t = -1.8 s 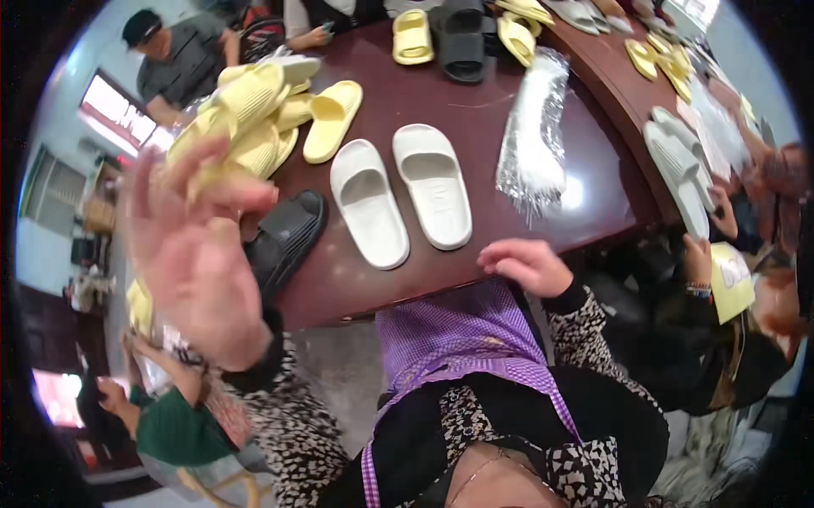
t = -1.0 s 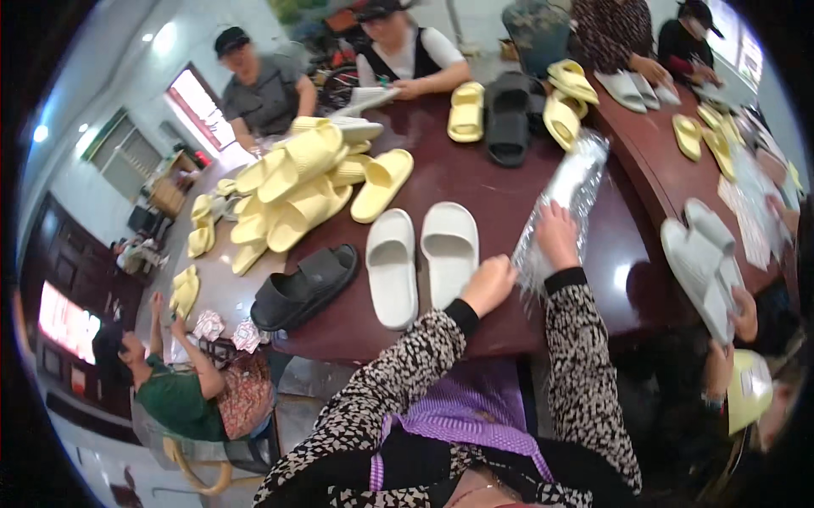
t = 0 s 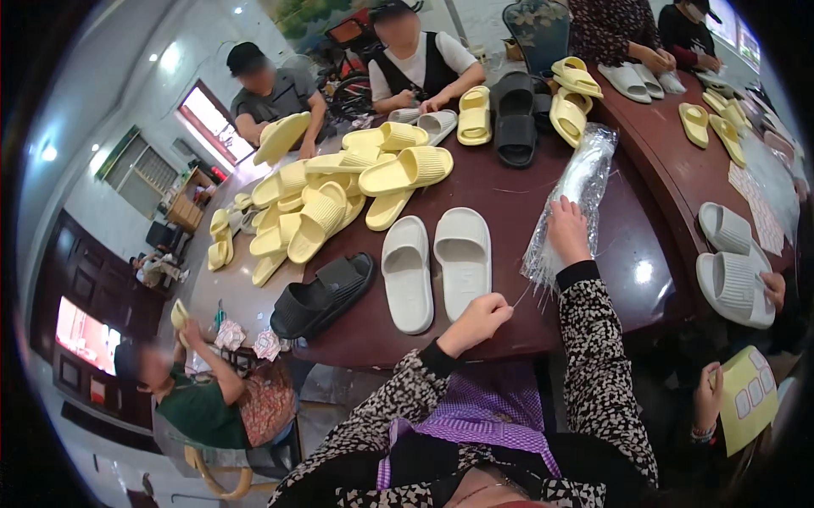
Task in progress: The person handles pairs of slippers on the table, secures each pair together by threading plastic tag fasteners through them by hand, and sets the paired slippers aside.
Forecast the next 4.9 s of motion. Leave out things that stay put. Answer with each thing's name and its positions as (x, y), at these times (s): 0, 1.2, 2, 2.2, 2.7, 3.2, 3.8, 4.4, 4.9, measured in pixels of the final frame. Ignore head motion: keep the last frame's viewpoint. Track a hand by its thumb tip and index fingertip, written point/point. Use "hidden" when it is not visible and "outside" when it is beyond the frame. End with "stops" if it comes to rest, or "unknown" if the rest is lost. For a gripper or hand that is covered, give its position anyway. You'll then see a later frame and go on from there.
white slide slipper: (407, 274) (407, 274) (407, 274) (407, 274) (414, 258) (422, 276) stops
white slide slipper: (463, 260) (463, 260) (463, 260) (463, 260) (463, 260) (473, 276) stops
thin plastic tag fastener: (521, 296) (299, 332) (390, 347) (410, 312) (523, 278) (510, 263) (467, 281) (476, 288) (469, 305)
left hand: (509, 308)/(503, 316) (294, 360)/(300, 372) (348, 357)/(373, 362) (403, 309)/(406, 306) (452, 251)/(430, 251) (455, 273)/(441, 273) (452, 287)/(451, 273) (453, 325)/(455, 320) (444, 331)/(441, 331)
right hand: (552, 218)/(554, 203) (555, 209)/(557, 197) (397, 330)/(387, 324) (425, 322)/(414, 315) (529, 283)/(520, 276) (543, 277)/(533, 265) (495, 290)/(483, 287) (502, 273)/(493, 262) (495, 296)/(499, 291)

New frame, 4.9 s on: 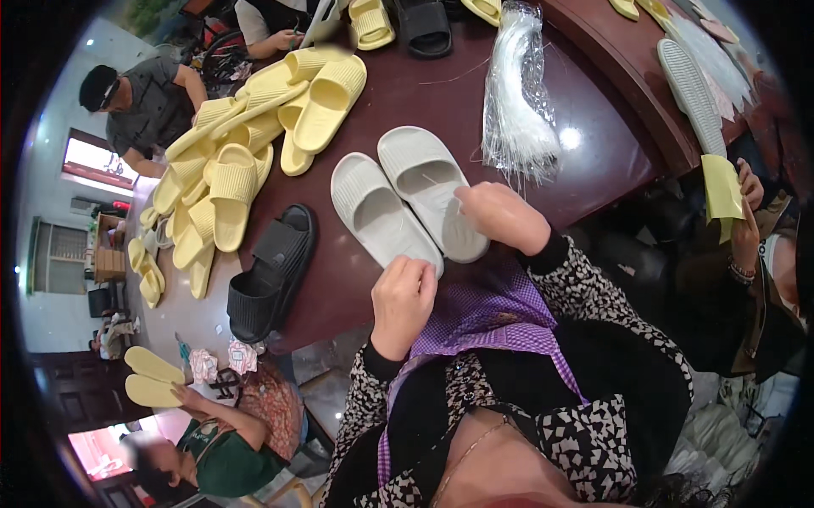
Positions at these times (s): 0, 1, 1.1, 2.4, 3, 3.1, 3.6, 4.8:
white slide slipper: (382, 216) (382, 216) (382, 216) (382, 216) (382, 216) (382, 216) (382, 216) (398, 247)
white slide slipper: (431, 190) (431, 190) (431, 190) (431, 190) (431, 190) (431, 190) (431, 190) (444, 225)
thin plastic tag fastener: (443, 229) (419, 210) (415, 212) (410, 158) (392, 118) (390, 119) (358, 133) (346, 170)
left hand: (428, 269)/(425, 271) (432, 247)/(428, 248) (434, 253)/(430, 254) (407, 218)/(405, 222) (432, 218)/(432, 218) (432, 219)/(435, 220) (395, 212)/(393, 208) (358, 178)/(356, 167)
right hand: (466, 207)/(469, 201) (444, 196)/(436, 191) (440, 194)/(429, 187) (419, 121)/(435, 115) (407, 120)/(410, 118) (406, 123)/(407, 121) (374, 140)/(373, 139) (354, 174)/(350, 175)

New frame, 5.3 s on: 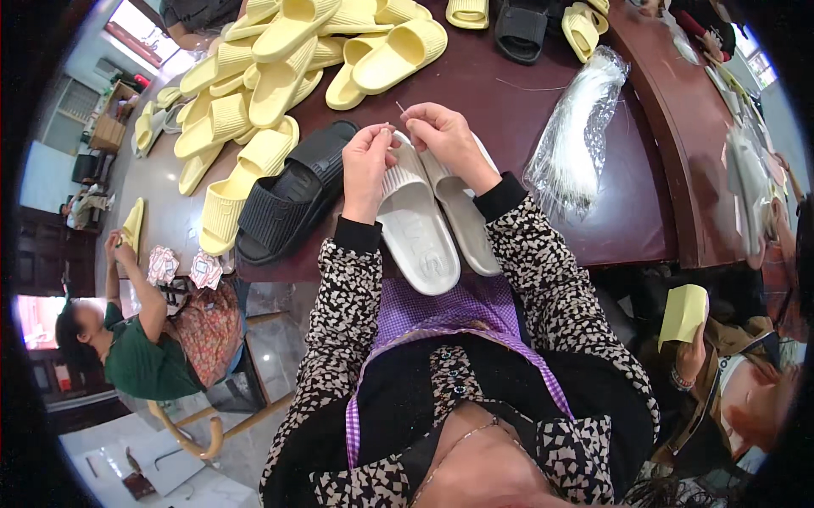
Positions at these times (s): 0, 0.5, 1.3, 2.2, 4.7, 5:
white slide slipper: (467, 213) (467, 216) (468, 215) (469, 220) (463, 197) (463, 197)
thin plastic tag fastener: (399, 114) (393, 135) (395, 135) (405, 130) (398, 136) (398, 136)
left hand: (386, 130)/(395, 130) (381, 133)/(390, 135) (385, 136)/(389, 139) (392, 136)/(399, 133) (365, 199)/(358, 185) (358, 200)/(352, 188)

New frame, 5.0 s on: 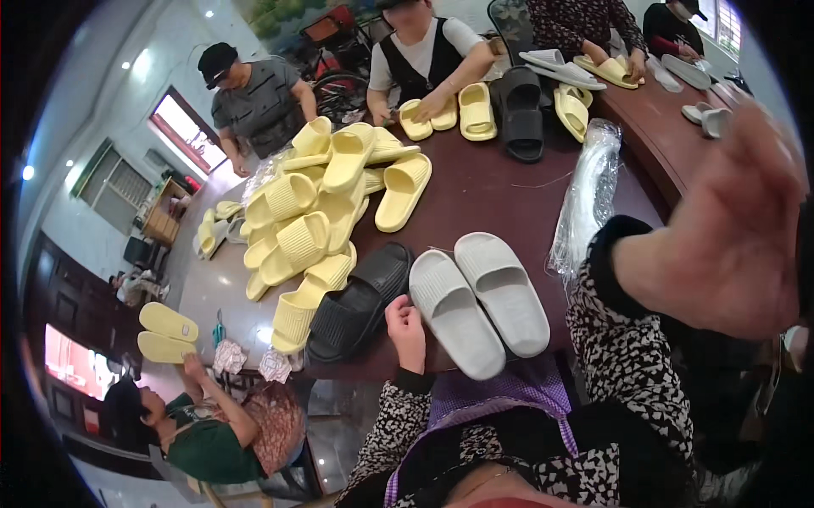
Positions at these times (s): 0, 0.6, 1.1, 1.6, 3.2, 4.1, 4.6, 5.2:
white slide slipper: (455, 314) (455, 314) (455, 314) (459, 313) (747, 206) stops
white slide slipper: (502, 293) (502, 293) (502, 293) (502, 282) (718, 209) stops
black slide slipper: (352, 312) (352, 312) (352, 312) (352, 312) (395, 330) (449, 293) stops
black slide slipper: (380, 276) (380, 276) (380, 276) (380, 276) (450, 289) (499, 271) stops
left hand: (414, 308)/(408, 298) (414, 312)/(407, 300) (412, 310)/(405, 299) (417, 311)/(409, 300) (348, 364)/(351, 353) (389, 258)/(384, 248) (518, 305)/(521, 289) (524, 294)/(525, 292)

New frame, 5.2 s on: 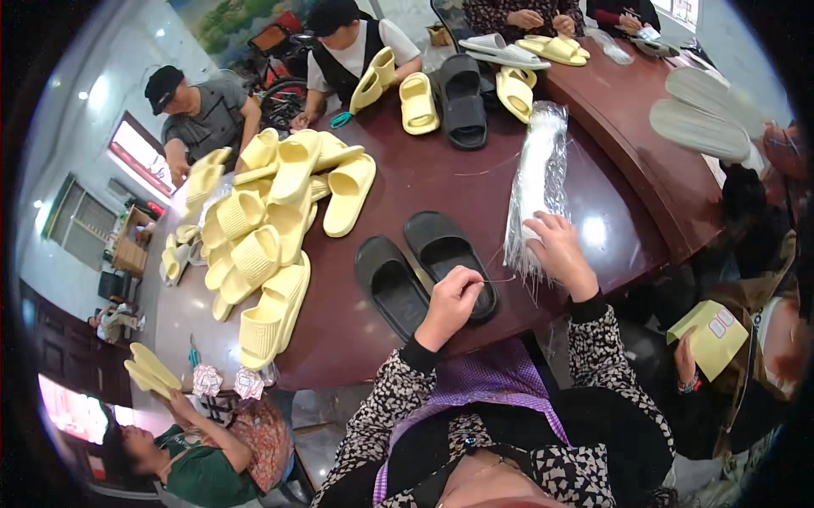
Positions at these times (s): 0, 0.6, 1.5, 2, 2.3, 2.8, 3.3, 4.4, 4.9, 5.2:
thin plastic tag fastener: (500, 279) (440, 285) (329, 346) (409, 325) (414, 327) (435, 334) (434, 326) (442, 276) (452, 277) (447, 327)
left hand: (478, 285)/(478, 282) (374, 327)/(371, 322) (292, 345)/(294, 345) (379, 331)/(380, 325) (363, 338)/(365, 333) (387, 352)/(391, 350) (367, 355)/(371, 351) (387, 332)/(373, 313) (442, 336)/(444, 331) (453, 340)/(450, 339)
right hand: (528, 244)/(526, 229) (521, 235)/(518, 213) (523, 223)/(521, 205) (420, 331)/(407, 312) (448, 310)/(444, 301) (464, 304)/(460, 301) (477, 297)/(475, 296) (452, 336)/(456, 334) (447, 322)/(453, 324) (446, 329)/(458, 329)

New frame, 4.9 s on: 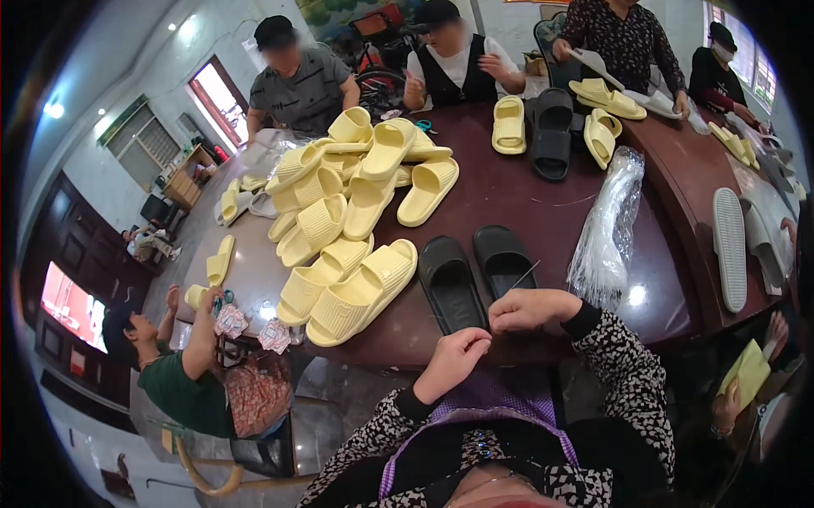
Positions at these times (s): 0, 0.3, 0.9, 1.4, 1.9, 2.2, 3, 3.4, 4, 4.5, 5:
thin plastic tag fastener: (511, 290) (492, 335) (478, 303) (494, 259) (496, 243) (494, 218) (502, 283) (453, 224) (446, 242) (448, 238) (449, 230)
left hand: (485, 342)/(488, 338) (494, 349)/(492, 347) (506, 318)/(501, 319) (499, 282)/(491, 288) (509, 285)/(507, 286) (507, 291)/(502, 291) (477, 298)/(473, 295) (474, 288)/(473, 284) (478, 288)/(481, 289) (474, 286)/(476, 287) (473, 279)/(477, 282)
right hand: (495, 330)/(499, 335) (491, 337)/(500, 341) (494, 307)/(498, 311) (515, 239)/(513, 241) (492, 234)/(503, 225) (495, 222)/(505, 221) (495, 218)/(493, 218) (456, 226)/(454, 229) (454, 247)/(453, 249) (456, 242)/(456, 243) (456, 233)/(459, 233)

